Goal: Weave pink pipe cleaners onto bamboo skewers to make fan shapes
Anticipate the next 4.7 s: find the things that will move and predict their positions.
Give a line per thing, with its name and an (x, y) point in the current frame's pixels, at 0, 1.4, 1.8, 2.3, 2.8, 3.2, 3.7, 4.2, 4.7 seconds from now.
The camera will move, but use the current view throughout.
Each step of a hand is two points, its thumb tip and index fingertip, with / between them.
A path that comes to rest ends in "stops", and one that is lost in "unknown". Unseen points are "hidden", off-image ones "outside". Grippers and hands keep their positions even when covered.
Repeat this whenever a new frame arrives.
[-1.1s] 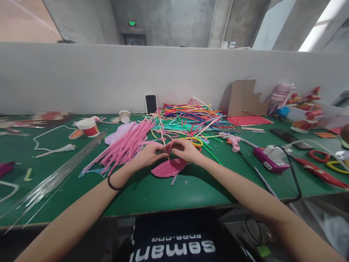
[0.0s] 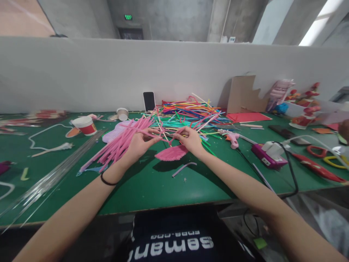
pink pipe-cleaner fan on a bamboo skewer: (171, 152) (173, 143) (169, 145) (168, 144) (170, 148) (167, 143) (165, 146) (166, 146) (171, 141)
left hand: (163, 138)/(161, 136) (158, 133)/(153, 127) (167, 139)/(168, 137) (166, 140)/(164, 140) (167, 142)/(166, 143) (163, 136)/(164, 137) (163, 137)/(165, 133) (164, 141)/(167, 140) (158, 134)/(143, 115)
right hand: (173, 135)/(178, 135) (178, 126)/(183, 116) (176, 126)/(183, 114) (176, 128)/(176, 134) (176, 128)/(177, 135) (177, 130)/(176, 132) (168, 140)/(167, 141) (169, 140)/(167, 138) (174, 134)/(174, 133)

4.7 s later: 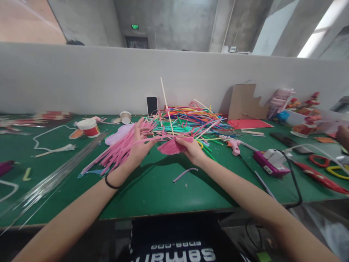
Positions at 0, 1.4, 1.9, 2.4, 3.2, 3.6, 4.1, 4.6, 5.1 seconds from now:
pink pipe-cleaner fan on a bamboo skewer: (173, 146) (174, 149) (176, 144) (178, 141) (182, 135) (172, 149) (179, 139) (184, 134) (172, 143)
left hand: (160, 138)/(146, 119) (158, 136)/(158, 139) (157, 135)/(157, 133) (164, 143)/(162, 145) (142, 127)/(146, 135) (166, 142)/(170, 143) (162, 137)/(160, 146) (152, 131)/(152, 130) (180, 165)/(177, 134)
right hand: (176, 138)/(176, 138) (174, 143)/(173, 141) (179, 137)/(179, 135) (181, 134)/(182, 133) (187, 130)/(187, 129) (175, 141)/(174, 140) (184, 132)/(185, 133) (189, 127)/(190, 128) (167, 150)/(173, 136)

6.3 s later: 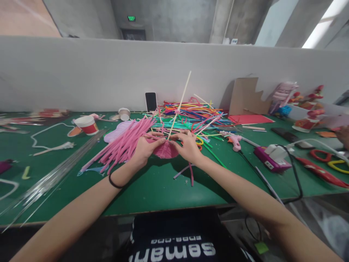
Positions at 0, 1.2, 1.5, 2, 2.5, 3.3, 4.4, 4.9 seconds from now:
pink pipe-cleaner fan on a bamboo skewer: (166, 148) (166, 146) (165, 148) (164, 145) (161, 145) (154, 138) (155, 138) (155, 135)
left hand: (167, 139)/(164, 136) (172, 147)/(171, 142) (172, 148)/(171, 144) (169, 143)/(168, 140) (167, 140)/(165, 140) (156, 133)/(154, 133) unknown

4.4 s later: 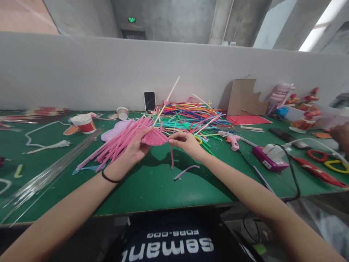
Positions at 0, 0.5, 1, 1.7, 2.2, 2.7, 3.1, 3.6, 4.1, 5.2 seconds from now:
pink pipe-cleaner fan on a bamboo skewer: (153, 136) (153, 133) (154, 134) (153, 133) (154, 134) (158, 140) (156, 139) (148, 131) (159, 140) (168, 149)
right hand: (168, 141)/(169, 141) (171, 134)/(171, 139) (169, 137)/(168, 134) (170, 136)/(169, 141) (170, 137)/(169, 141) (168, 141)/(170, 141) (167, 146)/(167, 143) (177, 130)/(177, 128) (161, 151)/(164, 132) (172, 141)/(168, 141)

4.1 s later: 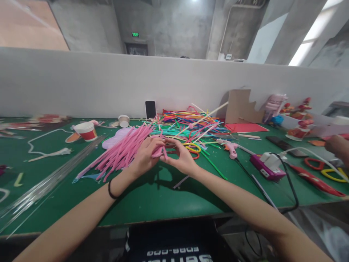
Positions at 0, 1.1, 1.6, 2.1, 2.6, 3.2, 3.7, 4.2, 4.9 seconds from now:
pink pipe-cleaner fan on a bamboo skewer: (160, 149) (168, 157) (173, 157) (169, 154) (169, 154) (167, 152) (166, 153) (165, 157) (163, 160)
left hand: (164, 154)/(167, 147) (168, 151)/(164, 145) (171, 153)/(172, 147) (168, 150)/(167, 150) (169, 150)/(164, 148) (166, 147)/(163, 146) (168, 149)/(162, 144) stops
right hand: (161, 160)/(164, 141) (172, 150)/(168, 150) (171, 153)/(163, 146) (175, 146)/(171, 140) (178, 145)/(178, 144) (179, 138)/(176, 138) (176, 139)/(178, 138) (174, 141)/(176, 141) (173, 144)/(175, 146)

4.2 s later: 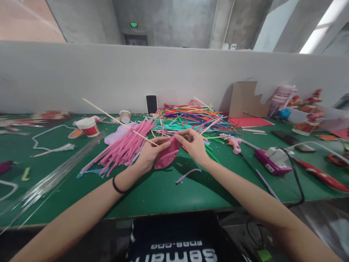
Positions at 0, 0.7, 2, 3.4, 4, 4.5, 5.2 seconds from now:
pink pipe-cleaner fan on a bamboo skewer: (167, 152) (166, 155) (167, 154) (176, 136) (173, 138) (173, 144) (177, 148)
left hand: (172, 144)/(170, 140) (172, 145)/(170, 143) (172, 148)/(171, 141) (161, 136)/(162, 140) (159, 135)/(159, 137) (161, 136)/(160, 139) (163, 139)/(162, 139)
right hand: (176, 136)/(178, 136) (175, 139)/(177, 141) (176, 136)/(176, 141) (192, 127)/(193, 132) (187, 130)/(189, 134) (197, 120)/(181, 130) (178, 138)/(175, 142)

